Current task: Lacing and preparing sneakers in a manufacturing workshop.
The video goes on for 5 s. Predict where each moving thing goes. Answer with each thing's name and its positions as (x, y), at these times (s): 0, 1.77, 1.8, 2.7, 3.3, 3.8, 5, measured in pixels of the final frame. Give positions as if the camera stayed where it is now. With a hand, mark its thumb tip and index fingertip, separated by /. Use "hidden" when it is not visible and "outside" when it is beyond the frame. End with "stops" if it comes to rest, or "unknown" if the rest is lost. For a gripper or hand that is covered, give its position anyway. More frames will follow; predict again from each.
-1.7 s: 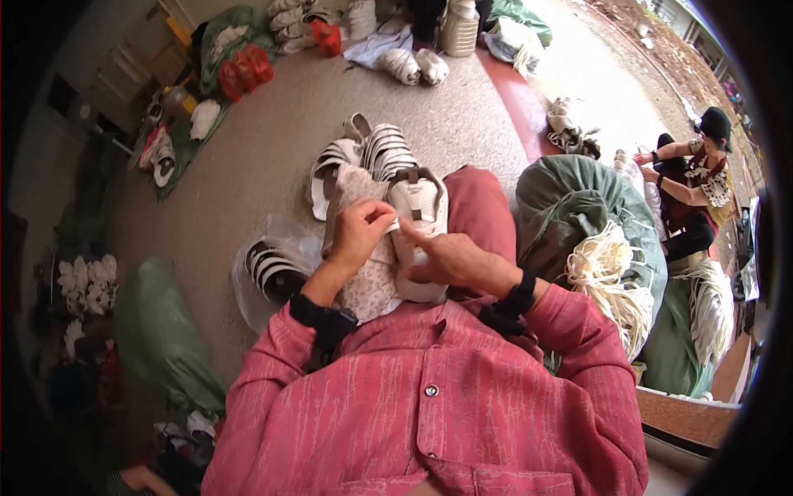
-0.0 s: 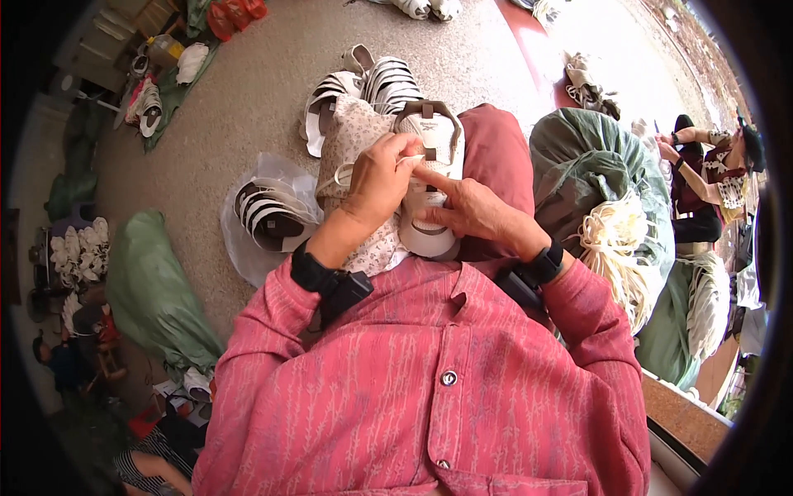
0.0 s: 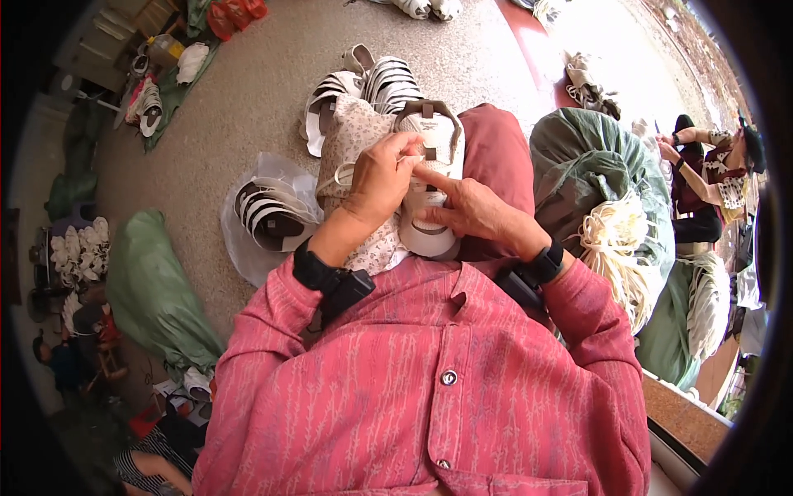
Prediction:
white flat shoelace: (419, 162) (433, 161) (433, 160) (454, 146) (440, 151) (453, 146) (449, 157)
left hand: (413, 158)/(417, 145) (413, 156)/(413, 154) (413, 156)/(413, 153) (401, 153)/(400, 133) (392, 143)/(385, 138) (408, 158)/(408, 154) (414, 170)/(410, 160)
right hand: (423, 217)/(417, 167) (459, 159)/(457, 151) (456, 157)/(457, 151) (620, 163)/(616, 168) (515, 477)/outside (494, 455)/(391, 459) (494, 159)/(503, 171)

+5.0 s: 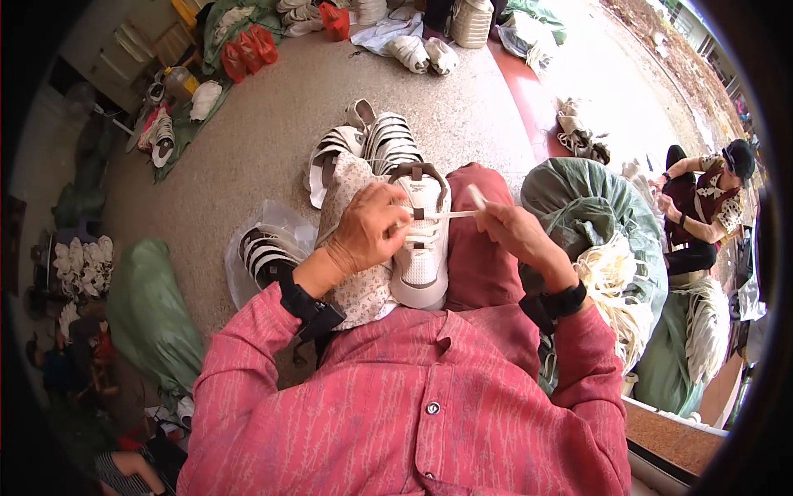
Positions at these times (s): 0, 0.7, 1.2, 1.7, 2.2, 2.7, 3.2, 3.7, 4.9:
white flat shoelace: (436, 216) (439, 214) (444, 218) (444, 216) (445, 217) (442, 217) (442, 212) (465, 198) (436, 219)
left hand: (404, 228)/(401, 219) (378, 200)/(370, 196) (408, 226)/(400, 218) (403, 227)/(397, 220) (402, 229)/(393, 221) (401, 218)/(397, 216) (404, 221)/(393, 214) (410, 201)/(394, 205) (442, 199)/(443, 194)
right hand: (478, 216)/(488, 226) (541, 193)/(545, 194) (544, 207)/(538, 206) (550, 215)/(540, 212) (555, 217)/(541, 214) (541, 221)/(527, 219) (578, 194)/(568, 192) (611, 148)/(604, 149) (461, 191)/(460, 188)

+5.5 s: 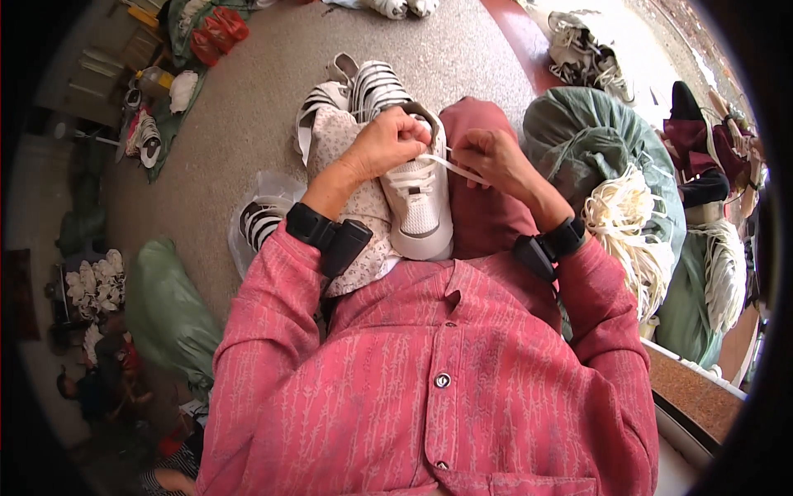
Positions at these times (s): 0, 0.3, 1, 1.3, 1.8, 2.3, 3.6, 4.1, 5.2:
white flat shoelace: (424, 161) (426, 169) (437, 173) (433, 168) (392, 135) (399, 155) (394, 158) (392, 157) (411, 152)
left hand: (423, 148)/(424, 142) (427, 157)/(427, 150) (426, 163)/(425, 157) (428, 157)/(425, 152) (221, 56)/(219, 60) (350, 185)/(348, 176) (366, 157)/(378, 154) (380, 161)/(387, 153) (226, 235)/(232, 224)
right hand: (457, 152)/(458, 161) (450, 164)/(451, 172) (445, 166)/(436, 145) (443, 159)/(438, 142) (438, 159)/(430, 141) (441, 148)/(428, 143) (430, 159)/(435, 153) (419, 153)/(428, 141) (634, 123)/(627, 107)

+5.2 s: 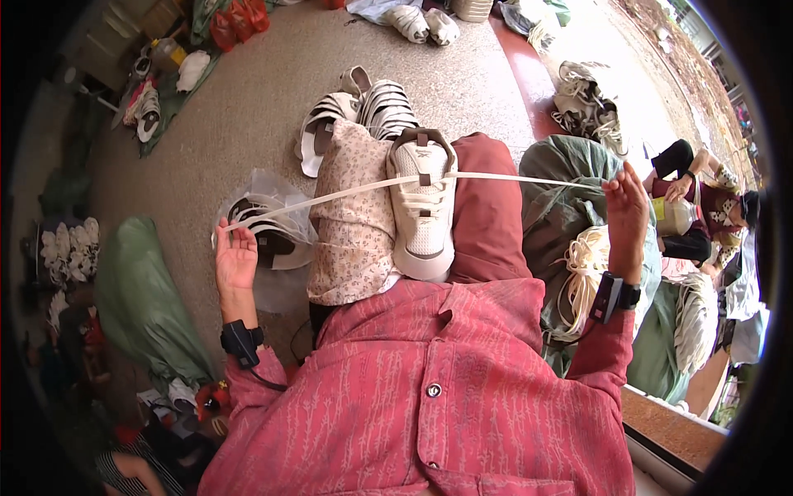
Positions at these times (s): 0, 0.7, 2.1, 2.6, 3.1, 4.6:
white flat shoelace: (425, 179) (405, 182) (427, 186) (428, 174) (429, 175) (414, 183)
left hand: (218, 228)/(226, 218) (289, 171)/(299, 169) (428, 176)/(429, 172) (433, 178)/(427, 174) (426, 177)/(420, 175) (406, 128)/(416, 132)
right hand: (628, 178)/(624, 162) (450, 187)/(448, 184) (435, 190)/(434, 176) (441, 191)/(443, 185) (439, 198)/(440, 190) (478, 188)/(475, 182)

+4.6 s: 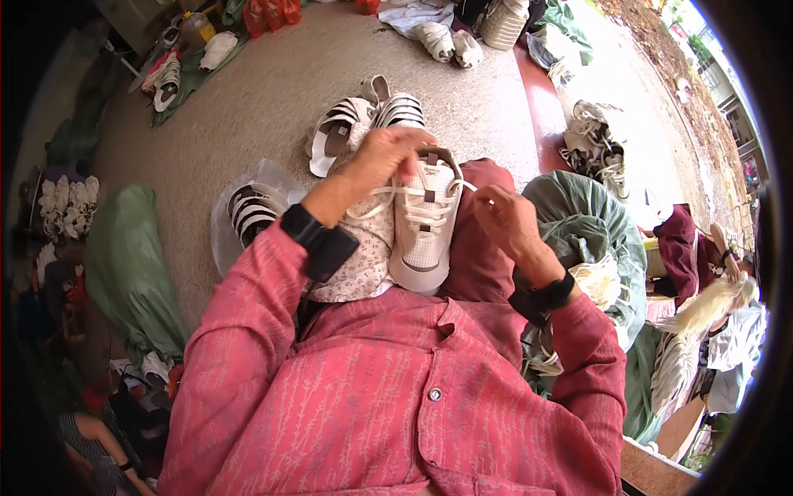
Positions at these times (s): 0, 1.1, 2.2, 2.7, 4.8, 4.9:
white sneaker upper with brown trim: (425, 221) (421, 222) (424, 224) (430, 224) (466, 217) (467, 213)
white flat shoelace: (421, 193) (402, 198) (418, 208) (423, 209) hidden hidden
left hand: (423, 140)/(431, 146) (377, 172)/(375, 174) (401, 193)/(401, 194) (406, 193)/(407, 187) (453, 191)/(445, 179) (453, 188)/(447, 175)
right hand: (481, 207)/(479, 201) (423, 202)/(422, 191) (427, 197)/(426, 181) (428, 199)/(425, 187) (496, 143)/(483, 138) (498, 143)/(485, 137)

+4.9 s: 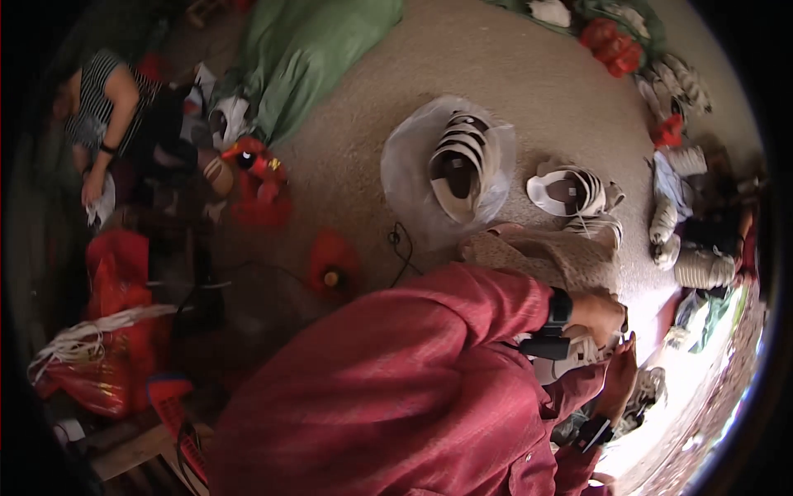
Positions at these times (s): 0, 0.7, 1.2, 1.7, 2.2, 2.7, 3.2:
yellow-capped dark item in red plastic bag: (332, 267) (332, 267) (333, 267) (336, 262) (348, 251) (350, 256) (343, 258)
left hand: (598, 341)/(602, 328) (524, 235)/(522, 234) (328, 292)/(339, 277) (330, 265)/(324, 253) (346, 250)/(330, 246) (337, 254)/(333, 248) (326, 294)/(307, 295)

